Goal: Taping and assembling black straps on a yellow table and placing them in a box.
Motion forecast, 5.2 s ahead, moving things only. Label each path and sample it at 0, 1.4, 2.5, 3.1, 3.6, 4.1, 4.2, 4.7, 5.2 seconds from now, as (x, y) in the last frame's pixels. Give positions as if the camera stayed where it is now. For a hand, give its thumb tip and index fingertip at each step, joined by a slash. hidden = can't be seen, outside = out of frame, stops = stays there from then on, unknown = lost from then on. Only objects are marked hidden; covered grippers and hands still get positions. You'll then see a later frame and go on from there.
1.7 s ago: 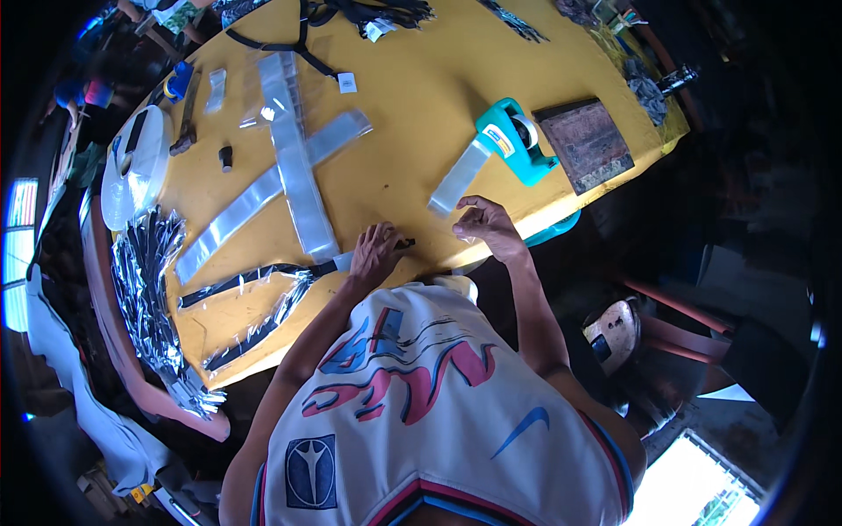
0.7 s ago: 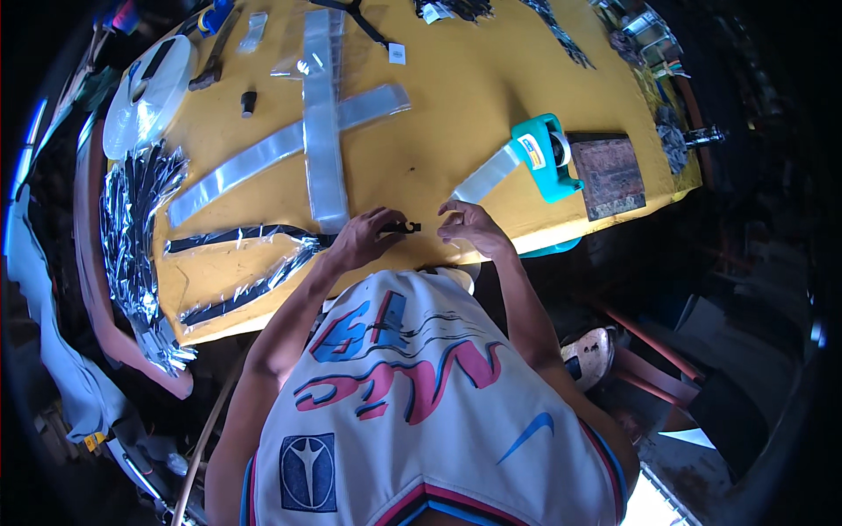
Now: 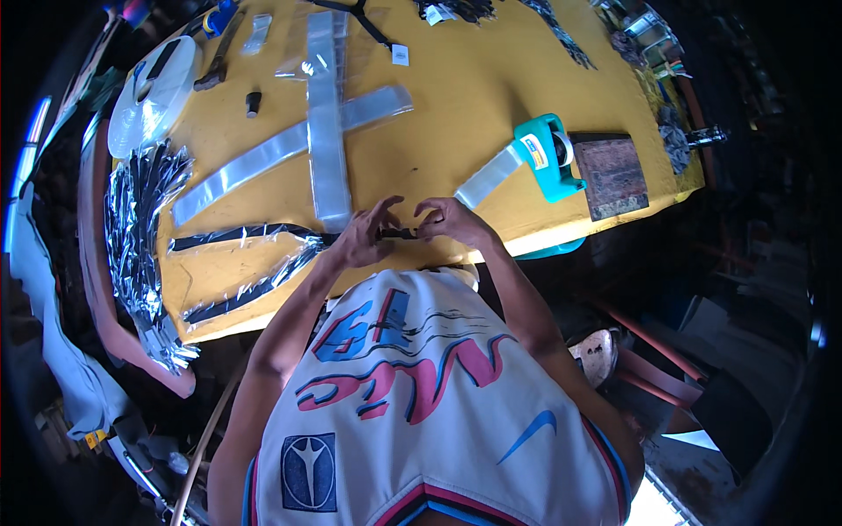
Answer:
black Y-shaped strap with hook, tag and clear sleeves: (326, 239) (312, 239) stops
left hand: (387, 243)/(397, 201) (368, 227)/(366, 223) (356, 231)/(363, 223) (372, 228)/(369, 227) stops
right hand: (419, 231)/(415, 217) (425, 225)/(423, 211) (421, 223)/(417, 211) (413, 229)/(406, 211) (401, 230)/(394, 211) (406, 236)/(396, 216) (405, 236)/(396, 215) (398, 233)/(389, 214) (401, 226)/(395, 207)

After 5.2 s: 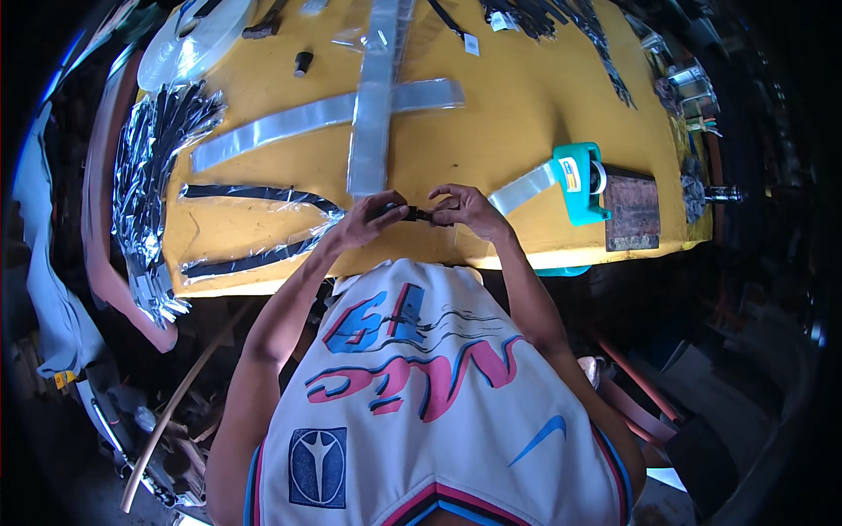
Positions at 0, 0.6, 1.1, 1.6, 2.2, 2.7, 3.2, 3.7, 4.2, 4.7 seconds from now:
right hand: (434, 218)/(430, 198) (429, 224)/(422, 204) (430, 228)/(422, 205) (426, 231)/(416, 206) (422, 235)/(412, 208) (433, 225)/(424, 204) (433, 221)/(427, 206) (429, 227)/(420, 204) (420, 226)/(415, 204) (422, 222)/(419, 200)

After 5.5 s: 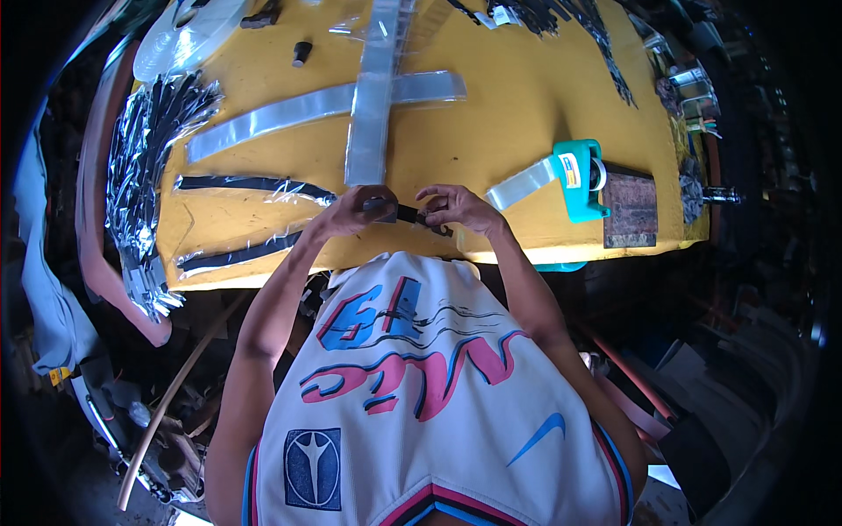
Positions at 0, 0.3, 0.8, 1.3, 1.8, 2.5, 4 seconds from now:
left hand: (393, 207)/(392, 207) (393, 208)/(394, 208) (389, 209)/(394, 208) (390, 208)/(392, 206) (385, 205)/(388, 203) (386, 204)/(387, 202) (412, 234)/(407, 231)
right hand: (428, 223)/(416, 201) (419, 221)/(411, 198) (409, 215)/(405, 193) (416, 224)/(407, 203) (426, 228)/(417, 209) (427, 219)/(418, 194) (434, 237)/(418, 203)

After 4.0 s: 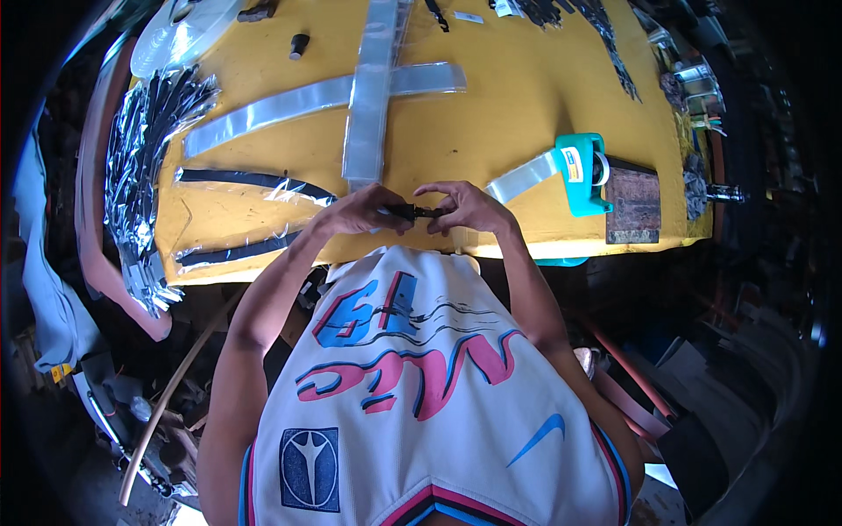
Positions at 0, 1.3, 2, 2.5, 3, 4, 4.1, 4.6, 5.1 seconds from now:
left hand: (409, 228)/(405, 225) (407, 233)/(402, 225) (405, 212)/(400, 221) (403, 215)/(400, 220) (407, 217)/(403, 222) (391, 213)/(387, 214) (393, 214)/(389, 214) (398, 217)/(394, 215) (396, 210)/(391, 208)
right hand: (433, 230)/(416, 196) (430, 221)/(412, 194) (421, 216)/(406, 186) (414, 217)/(399, 186) (417, 214)/(404, 185) (420, 207)/(408, 178) (420, 208)/(408, 178) (407, 216)/(394, 186) (412, 212)/(401, 183)

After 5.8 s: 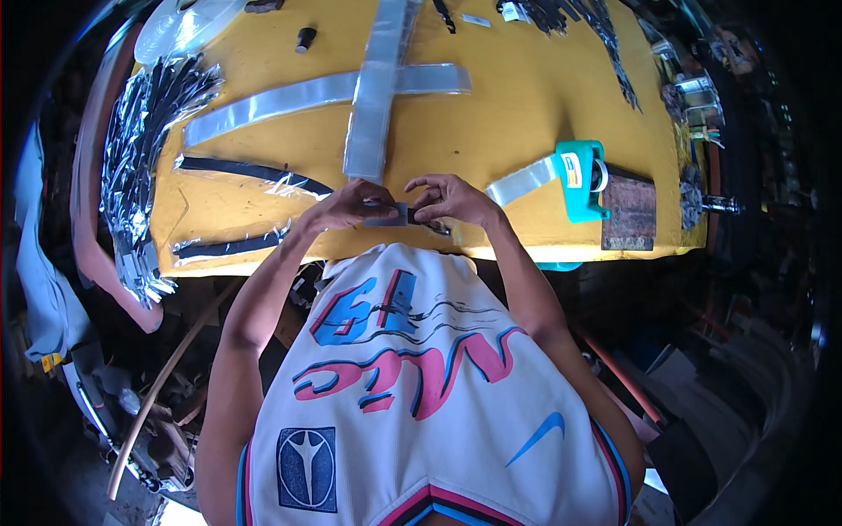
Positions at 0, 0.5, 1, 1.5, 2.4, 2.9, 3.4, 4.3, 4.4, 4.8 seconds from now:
black Y-shaped strap with hook, tag and clear sleeves: (324, 192) (324, 192) (318, 188) (346, 204) (354, 210) stops
left hand: (395, 216)/(392, 213) (390, 217)/(389, 213) (377, 210)/(377, 211) (352, 214)/(358, 200) (350, 209)/(356, 203) (352, 213)/(357, 202) (351, 214)/(361, 198) (346, 208)/(362, 189) stops
right hand: (417, 218)/(406, 190) (409, 215)/(402, 189) (403, 214)/(397, 188) (394, 213)/(392, 187) (393, 218)/(387, 194) (381, 214)/(375, 193) (391, 218)/(384, 197) (374, 213)/(370, 189) (378, 212)/(374, 189) (369, 213)/(367, 185)

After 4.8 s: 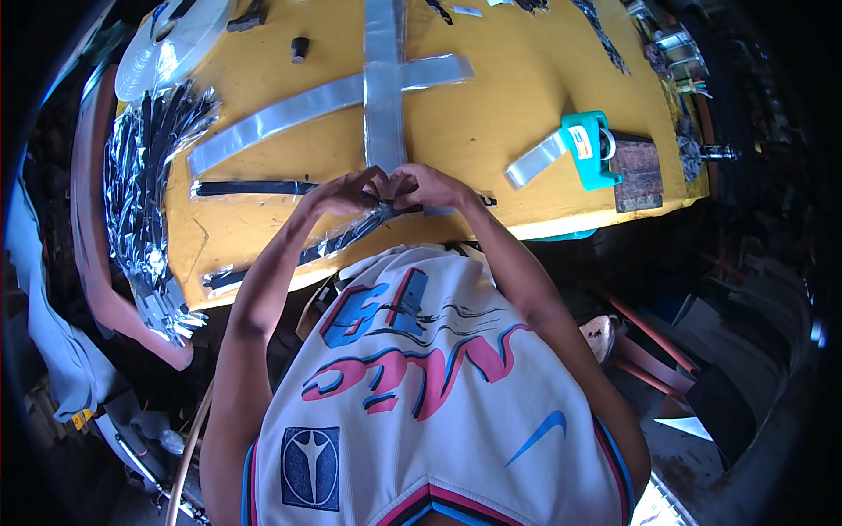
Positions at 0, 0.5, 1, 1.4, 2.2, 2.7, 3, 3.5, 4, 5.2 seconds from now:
black Y-shaped strap with hook, tag and clear sleeves: (382, 212) (375, 208) (379, 206) (375, 206) (358, 209) (353, 208) (353, 209) (352, 208) (359, 207) (379, 206)
left hand: (375, 207)/(385, 185) (363, 210)/(359, 189) (378, 248)/(387, 213) (362, 236)/(377, 216) (345, 234)/(361, 218) (340, 235)/(358, 219) (342, 234)/(359, 218) (343, 234)/(358, 217) (347, 236)/(362, 218) (369, 238)/(376, 218)
right hand: (397, 211)/(388, 184) (389, 209)/(382, 183) (432, 170)/(427, 160) (592, 178)/(593, 172) (601, 167)/(600, 162) (607, 173)/(609, 166) (606, 183)/(609, 177) (600, 183)/(609, 177) (583, 206)/(588, 200) (395, 199)/(393, 203)

